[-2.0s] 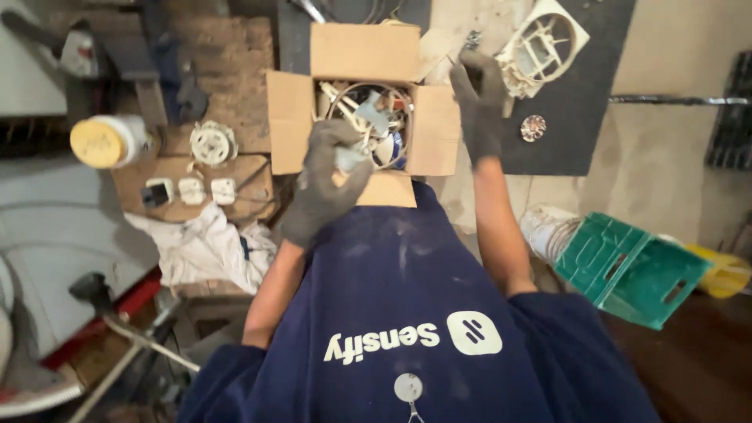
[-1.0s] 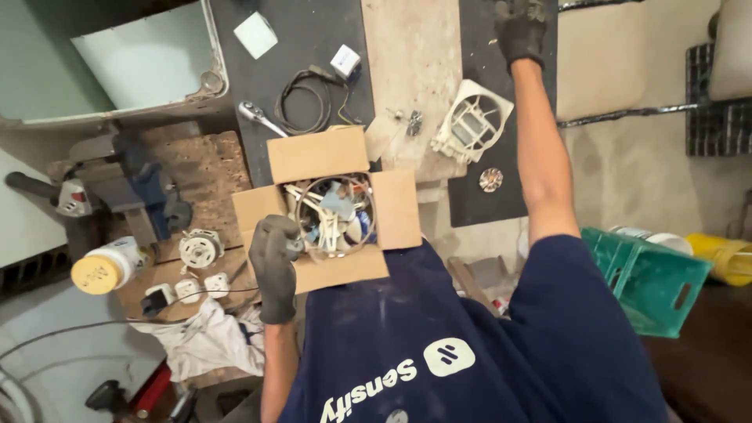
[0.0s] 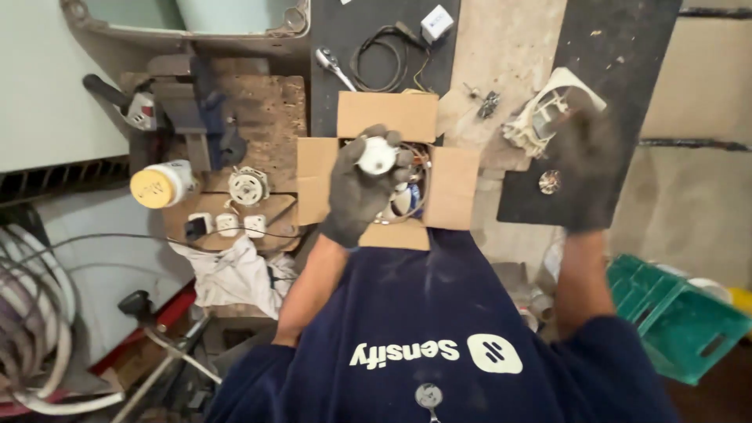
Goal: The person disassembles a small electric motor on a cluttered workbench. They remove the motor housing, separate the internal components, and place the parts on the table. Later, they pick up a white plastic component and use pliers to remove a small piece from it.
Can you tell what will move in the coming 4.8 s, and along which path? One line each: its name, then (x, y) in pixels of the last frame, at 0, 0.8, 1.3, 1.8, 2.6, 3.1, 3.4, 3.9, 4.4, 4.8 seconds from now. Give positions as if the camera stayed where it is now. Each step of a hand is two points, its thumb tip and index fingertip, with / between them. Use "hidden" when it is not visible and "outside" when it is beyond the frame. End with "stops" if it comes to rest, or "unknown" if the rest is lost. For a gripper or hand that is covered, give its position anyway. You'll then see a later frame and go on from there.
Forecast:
small round metal motor: (376, 155) (377, 170) (391, 184) (388, 187) (382, 124) (371, 131) (380, 135) (372, 151) (362, 167) (362, 180)
thin metal rod: hidden (401, 190) (424, 195) (605, 32) hidden hidden hidden hidden hidden hidden
slim red screwdriver: hidden hidden hidden hidden hidden outside outside (456, 187) (420, 196) (404, 204)
left hand: (360, 139)/(378, 127) (357, 157)/(368, 139) (393, 185)/(384, 159) (377, 176)/(384, 168) (368, 109)/(370, 107) (355, 114)/(361, 112) (365, 119)/(372, 112) (351, 139)/(368, 129) (350, 159)/(354, 143) (366, 179)/(356, 159)
right hand: (562, 111)/(566, 123) (412, 217)/(414, 193) (434, 225)/(433, 203) (595, 66)/(596, 47) outside outside outside (441, 188)/(443, 187) (418, 216)/(409, 202) (413, 224)/(400, 210)

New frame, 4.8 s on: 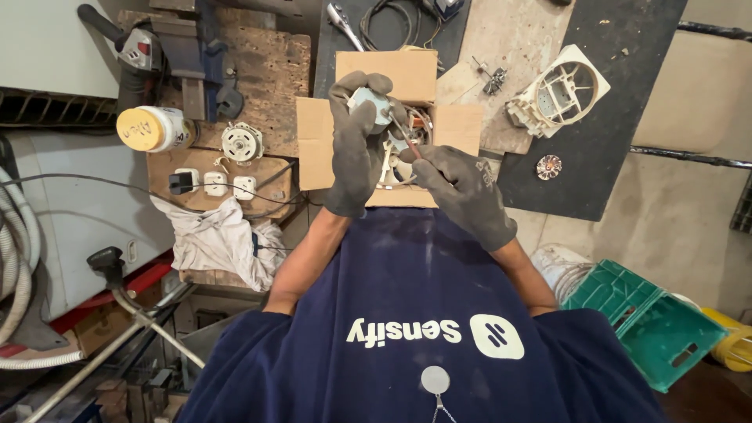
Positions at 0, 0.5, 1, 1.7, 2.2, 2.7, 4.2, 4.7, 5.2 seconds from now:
small round metal motor: (370, 109) (372, 125) (380, 131) (355, 129) (318, 105) (291, 49) (296, 68) (319, 100) (343, 122)
slim red screwdriver: (410, 143) (412, 152) (417, 155) (530, 6) outside hidden hidden outside hidden
red and black cutting pliers: hidden hidden hidden hidden hidden outside outside (446, 48) (411, 160)
left hand: (374, 108)/(366, 86) (383, 130)/(369, 110) (393, 136)/(378, 118) (378, 130)/(360, 113) (339, 100)/(327, 91) (305, 44)/(302, 38) (305, 57)/(306, 58) (328, 95)/(326, 86) (319, 94)/(354, 100)
right hand: (417, 164)/(404, 152) (422, 168)/(402, 177) (425, 166)/(431, 202) (509, 29)/(517, 6) (490, 7)/outside outside outside (476, 8)/(458, 23) (403, 173)/(394, 153)

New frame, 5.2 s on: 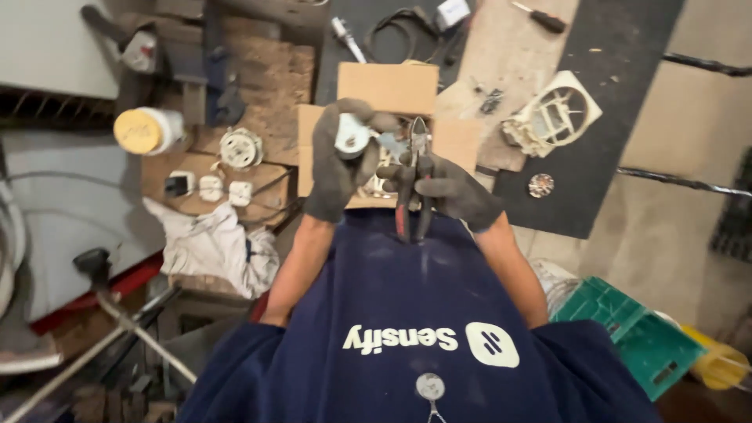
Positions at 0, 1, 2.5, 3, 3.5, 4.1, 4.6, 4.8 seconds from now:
small round metal motor: (351, 135) (367, 133) (404, 176) (417, 192) (418, 188) (420, 181) (409, 173) (410, 178)
red and black cutting pliers: (415, 174) (483, 131) (450, 188) (452, 198) (453, 195) (455, 192) (439, 181) (442, 184)
left hand: (330, 108)/(363, 115) (342, 113)/(371, 117) (421, 181)/(429, 153) (442, 207)/(442, 159) (435, 199)/(434, 157) (437, 183)/(437, 153) (405, 137)/(422, 158) (412, 134)/(423, 151)
right hand: (407, 186)/(398, 166) (453, 178)/(462, 162) (444, 187)/(455, 142) (450, 205)/(459, 163) (449, 202)/(456, 172) (449, 194)/(452, 173) (445, 177)/(449, 159) (439, 189)/(450, 157)

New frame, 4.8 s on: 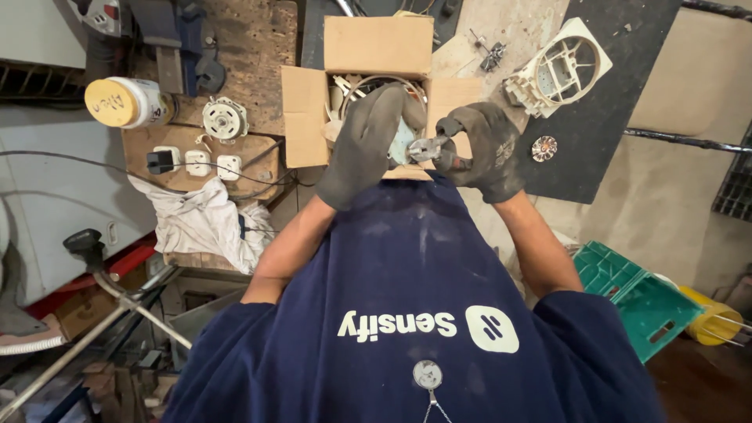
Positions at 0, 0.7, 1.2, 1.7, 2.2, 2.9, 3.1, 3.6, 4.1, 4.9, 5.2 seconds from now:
small round metal motor: (402, 141) (394, 135) (392, 155) (386, 161) (384, 166) (438, 156) (439, 160) (445, 169) (437, 164) (437, 167) (439, 171)
red and black cutting pliers: (437, 148) (435, 144) (450, 155) (462, 155) (484, 140) (472, 94) (457, 86) (562, 130) (504, 167) (551, 180) (589, 149)
left hand: (403, 89)/(415, 110) (371, 96)/(420, 106) (359, 111)/(417, 131) (362, 108)/(420, 141) (340, 178)/(416, 149) (462, 174)/(452, 106) (461, 182)/(461, 113) (451, 199)/(458, 131) (452, 204)/(462, 129) (436, 213)/(467, 134) (435, 218)/(470, 138)
right hand: (435, 153)/(446, 118) (441, 141)/(464, 105) (450, 155)/(474, 138) (469, 156)/(470, 118) (458, 141)/(465, 159) (430, 152)/(431, 144) (445, 153)/(441, 144) (473, 160)/(476, 165) (477, 154)/(483, 150) (481, 174)/(487, 163) (510, 169)/(537, 164)

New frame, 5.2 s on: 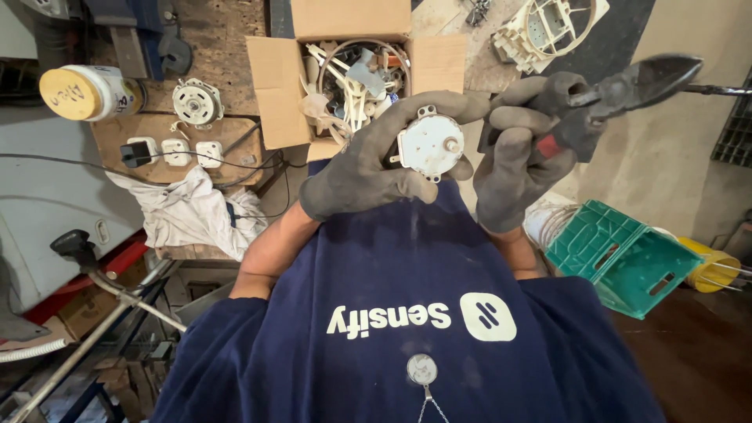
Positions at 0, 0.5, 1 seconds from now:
red and black cutting pliers: (593, 106) (542, 119) (539, 116)
left hand: (429, 196)/(461, 104) (434, 176)/(456, 120) (430, 162)/(460, 119)
right hand: (508, 135)/(536, 127) (459, 159)/(477, 138) (456, 151)/(473, 132)

